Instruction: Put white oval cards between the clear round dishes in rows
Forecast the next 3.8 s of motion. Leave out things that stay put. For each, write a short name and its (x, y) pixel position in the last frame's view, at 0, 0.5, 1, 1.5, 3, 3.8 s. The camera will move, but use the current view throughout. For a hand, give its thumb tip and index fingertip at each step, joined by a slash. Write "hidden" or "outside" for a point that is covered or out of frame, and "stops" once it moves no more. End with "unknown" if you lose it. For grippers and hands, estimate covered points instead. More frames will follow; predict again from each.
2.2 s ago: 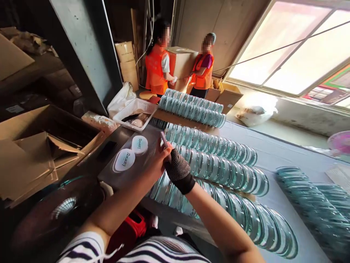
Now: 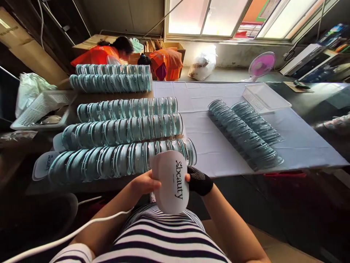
stack of white oval cards: (171, 182) (164, 158) (163, 149) (186, 132) (176, 138) (169, 132)
white oval card: hidden hidden (200, 149) (196, 167) hidden hidden
white oval card: hidden hidden hidden hidden (184, 139) (181, 162)
left hand: (162, 179)/(172, 173) (162, 162)/(165, 156) (162, 153)/(159, 147) (183, 136)/(183, 130) (180, 145)/(178, 139) (168, 136)/(165, 130)
right hand: (184, 173)/(174, 172) (184, 157)/(178, 152) (200, 159)/(197, 159) (201, 170)/(201, 173) (187, 147)/(188, 136) (181, 166)/(186, 166)

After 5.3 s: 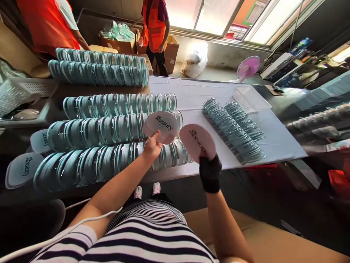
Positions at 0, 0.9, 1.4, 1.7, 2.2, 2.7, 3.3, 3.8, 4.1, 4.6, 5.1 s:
stack of white oval cards: (161, 127) (162, 131) (163, 131) (158, 134) (148, 130) (148, 130) (147, 131) (148, 130) (142, 136) (133, 131) (133, 131)
white oval card: (197, 142) (174, 156) hidden hidden hidden hidden hidden hidden hidden hidden hidden
white oval card: hidden hidden hidden (167, 135) (164, 175) (161, 161) hidden hidden hidden hidden hidden
white oval card: hidden hidden hidden hidden hidden hidden hidden hidden (150, 136) (152, 176) (148, 162)
left hand: (159, 132)/(156, 126) (160, 135)/(158, 129) (161, 136)/(159, 130) (160, 141)/(158, 136) (145, 134)/(144, 128) (146, 134)/(144, 128) (146, 135)/(143, 129) (147, 134)/(145, 129) (144, 142)/(142, 139) (129, 134)/(128, 128) (130, 135)/(129, 129)
right hand: (201, 152)/(201, 153) (172, 164)/(171, 165) (181, 142)/(183, 137) (168, 142)/(169, 139) (166, 180)/(165, 177) (165, 168)/(166, 168) (157, 167)/(155, 166) (166, 139)/(170, 133) (149, 143)/(151, 135) (154, 181)/(156, 176) (147, 172)/(150, 170)

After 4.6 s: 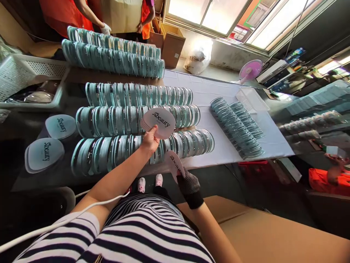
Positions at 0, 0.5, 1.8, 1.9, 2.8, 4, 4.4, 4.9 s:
stack of white oval cards: (159, 123) (158, 122) (154, 123) (155, 122) (143, 122) (146, 121) (142, 129) (127, 123)
white oval card: (174, 166) (170, 153) hidden hidden hidden hidden hidden hidden
white oval card: hidden hidden (161, 122) (163, 121) (162, 167) hidden hidden hidden
white oval card: hidden hidden hidden hidden hidden hidden (149, 129) (146, 164)
left hand: (156, 126)/(153, 120) (156, 126)/(154, 121) (160, 126)/(155, 121) (161, 128)/(157, 123) (143, 124)/(139, 120) (146, 125)/(145, 123) (144, 133)/(144, 131) (126, 125)/(124, 122)
right hand: (178, 170)/(177, 166) (171, 162)/(171, 160) (166, 131)/(165, 117) (166, 132)/(162, 125) (165, 174)/(164, 170) (164, 140)/(164, 135) (155, 139)/(156, 135) (150, 177)/(149, 167)

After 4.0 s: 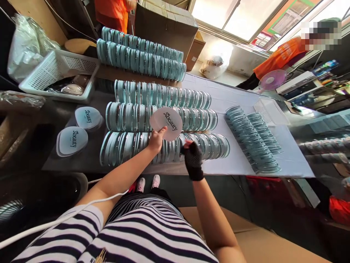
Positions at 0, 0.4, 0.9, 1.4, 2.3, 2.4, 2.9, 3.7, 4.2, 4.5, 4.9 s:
stack of white oval cards: (166, 123) (163, 130) (149, 123) (149, 123) (152, 125) (151, 126) (132, 121) (126, 121) (126, 121) (131, 124) (131, 131)
white oval card: hidden (170, 132) (162, 165) hidden hidden hidden hidden hidden hidden hidden hidden
white oval card: hidden hidden hidden hidden hidden (157, 127) (157, 160) (147, 149) hidden hidden hidden
left hand: (167, 127)/(165, 124) (166, 135)/(164, 133) (147, 125)/(146, 121) (146, 125)/(145, 121) (150, 126)/(149, 122) (151, 128)/(150, 125) (131, 122)/(129, 119) (123, 123)/(125, 120) (122, 123)/(124, 119) (128, 126)/(128, 120) (137, 134)/(136, 131)
right hand: (182, 143)/(182, 139) (175, 142)/(174, 138) (165, 178)/(164, 168) (158, 160)/(161, 157) unknown

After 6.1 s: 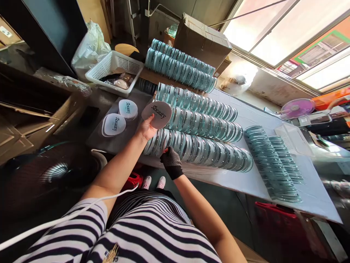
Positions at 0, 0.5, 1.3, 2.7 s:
white oval card: hidden hidden (170, 119) (151, 144)
left hand: (154, 114)/(154, 110) (148, 115)/(150, 110) (163, 121)/(160, 117) (151, 131)/(151, 123)
right hand: (165, 152)/(164, 152) (164, 148)/(160, 146) (176, 132)/(185, 118) (152, 150)/(155, 143)

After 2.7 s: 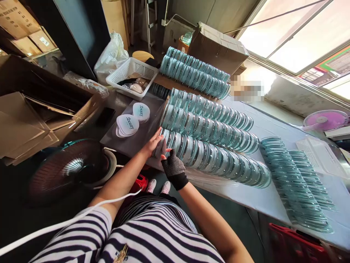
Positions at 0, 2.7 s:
row of clear round dishes: (212, 159) (216, 66)
left hand: (162, 135)/(162, 127) (169, 57)/(160, 58)
right hand: (162, 155)/(165, 148) (260, 94)/(260, 91)

